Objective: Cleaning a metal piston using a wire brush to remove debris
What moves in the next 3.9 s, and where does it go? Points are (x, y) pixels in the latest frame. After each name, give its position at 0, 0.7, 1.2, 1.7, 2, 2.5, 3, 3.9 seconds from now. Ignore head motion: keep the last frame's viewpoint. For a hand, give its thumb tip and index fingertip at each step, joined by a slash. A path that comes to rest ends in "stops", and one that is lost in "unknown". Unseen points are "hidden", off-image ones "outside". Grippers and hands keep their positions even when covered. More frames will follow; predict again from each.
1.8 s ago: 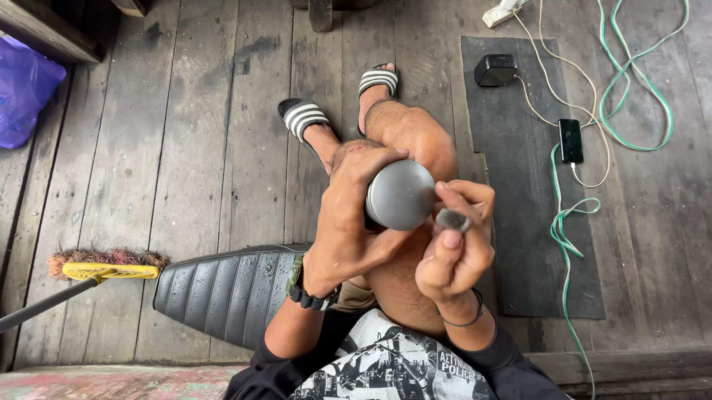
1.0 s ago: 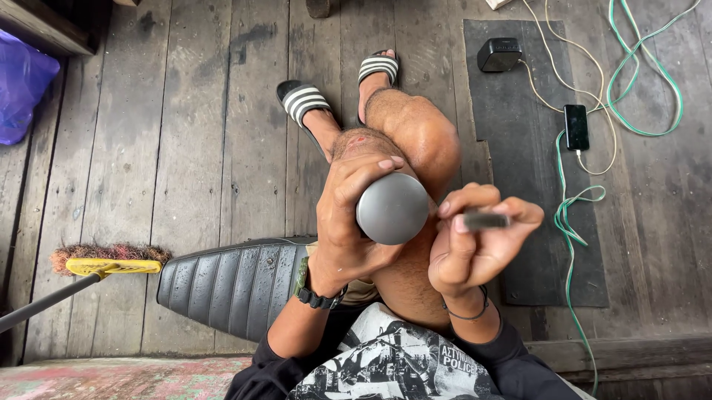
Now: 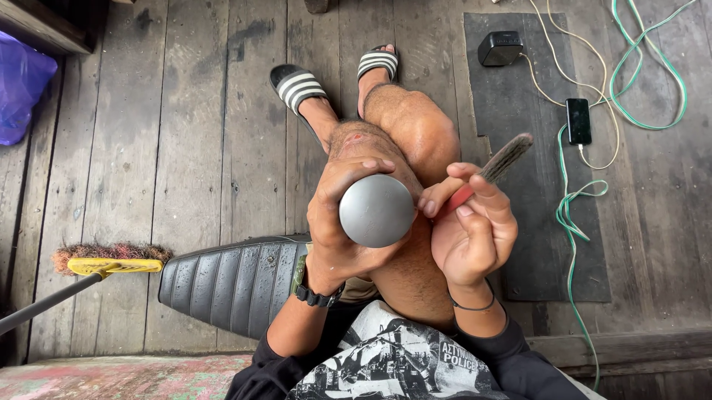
silver metal piston: (376, 211) (340, 208) (350, 215) (325, 207) (338, 212) (342, 217) (342, 219) (335, 220)
red-handled wire brush: (473, 184) (454, 203) (462, 237) (413, 246) (411, 266) (428, 249) (414, 268) (411, 269)
left hand: (419, 215)/(373, 167) (391, 207)/(330, 165) (398, 218)/(343, 171) (373, 203)/(317, 162) (392, 221)/(332, 168) (399, 222)/(338, 175) (394, 223)/(335, 179) (395, 229)/(330, 183)
right hand: (460, 210)/(474, 175) (441, 204)/(443, 176) (442, 235)/(426, 212) (393, 250)/(387, 243) (396, 274)/(388, 264) (399, 239)/(417, 237) (389, 267)/(405, 262) (385, 261)/(401, 259)

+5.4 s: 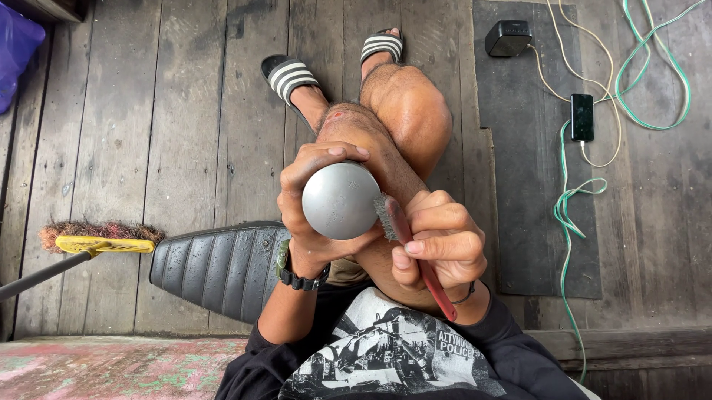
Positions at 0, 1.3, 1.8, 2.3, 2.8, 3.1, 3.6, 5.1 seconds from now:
red-handled wire brush: (416, 254) (417, 249) (420, 246) (420, 246) (419, 245) (420, 243) (420, 236) (422, 235)
right hand: (395, 246)/(409, 250) (395, 242)/(412, 245) (397, 235)/(412, 236) (397, 234)/(412, 237) (398, 233)/(413, 234) (399, 230)/(413, 231) (401, 224)/(416, 223) (400, 222)/(415, 221)

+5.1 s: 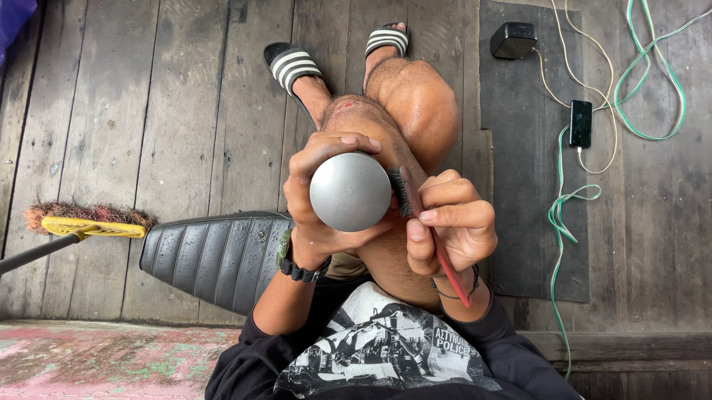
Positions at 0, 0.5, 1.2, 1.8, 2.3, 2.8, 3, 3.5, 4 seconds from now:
red-handled wire brush: (433, 233) (431, 236) (426, 239) (424, 244) (425, 257) (418, 266) (404, 270) (412, 265) (421, 261)
left hand: (407, 208)/(351, 149) (405, 207)/(347, 150) (408, 209)/(353, 149) (407, 208)/(354, 148) (401, 207)/(353, 145) (398, 203)/(357, 154) (396, 200)/(346, 153) (393, 206)/(343, 157) (398, 198)/(354, 157)
right hand: (411, 219)/(426, 219) (411, 221)/(424, 221) (405, 222)/(418, 224) (404, 227)/(416, 229) (405, 249)/(416, 250) (399, 262)/(402, 262) (372, 255)/(400, 262) (381, 249)/(414, 255) (401, 251)/(407, 250)

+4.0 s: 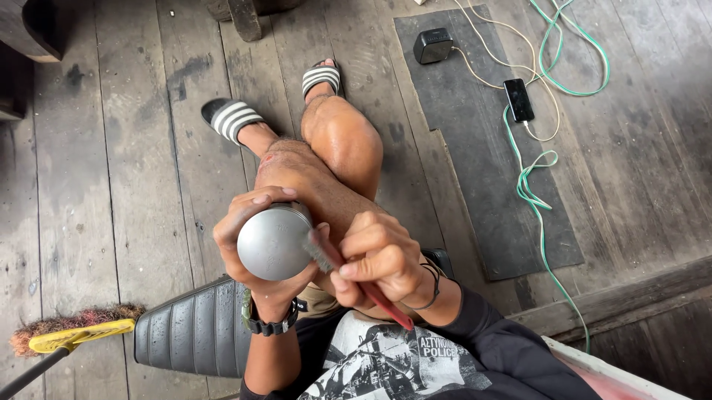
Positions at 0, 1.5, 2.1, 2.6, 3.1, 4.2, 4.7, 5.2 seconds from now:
silver metal piston: (275, 242) (299, 239) (299, 239) (296, 234) (296, 236) (263, 259) (246, 257) (261, 247)
red-handled wire brush: (357, 278) (368, 279) (370, 272) (368, 277) (367, 275) (348, 290) (357, 288) (354, 289)
left hand: (325, 227)/(269, 205) (343, 237)/(290, 198) (347, 240)/(288, 197) (343, 238)/(285, 194) (345, 235)/(287, 196) (315, 249)/(245, 220) (248, 267)/(245, 222) (307, 262)/(247, 208)
right hand: (335, 275)/(342, 272) (345, 271)/(357, 272) (348, 265)/(363, 264) (346, 275)/(361, 272) (348, 269)/(362, 269) (324, 297)/(339, 290) (327, 296)/(346, 284) (324, 287)/(343, 286)

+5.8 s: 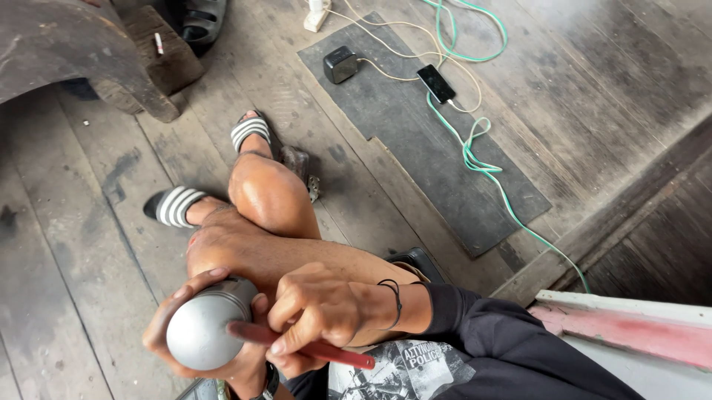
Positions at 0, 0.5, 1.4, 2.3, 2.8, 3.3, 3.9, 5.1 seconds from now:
silver metal piston: (209, 327) (219, 321) (225, 326) (233, 316) stops
red-handled wire brush: (298, 346) (305, 334) (305, 340) (309, 331) (314, 336) (312, 331) (310, 335) (315, 275)
left hand: (260, 299)/(181, 299) (277, 299)/(193, 288) (272, 300)/(203, 292) (284, 299)/(207, 282) (278, 304)/(206, 281) (281, 304)/(204, 283) (278, 306)/(203, 282) (283, 301)/(207, 281)
right hand: (268, 350)/(280, 347) (273, 335)/(288, 329) (284, 340)/(291, 337) (286, 332)/(300, 325) (290, 340)/(306, 335) (289, 333)/(305, 327) (287, 339)/(302, 333) (304, 287)/(294, 279)

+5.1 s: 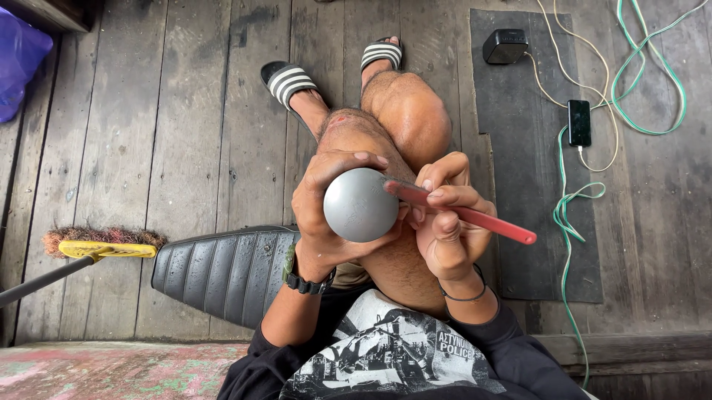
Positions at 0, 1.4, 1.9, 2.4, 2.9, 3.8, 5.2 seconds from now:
silver metal piston: (360, 204) (361, 206) (360, 205) (345, 192) (293, 142) (292, 137) (292, 136)
red-handled wire brush: (458, 212) (477, 199) (483, 198) (477, 215) stops
left hand: (409, 219)/(362, 160) (408, 219)/(363, 159) (410, 218)/(361, 158) (397, 209)/(343, 148) (290, 141)/(297, 110) (301, 139)/(290, 108) (291, 138)/(286, 116)
right hand: (445, 217)/(429, 205) (485, 199)/(466, 194) (492, 190)/(473, 191) (483, 214)/(466, 208) (476, 207)/(459, 204) (467, 216)/(456, 209) (464, 211)/(454, 205)

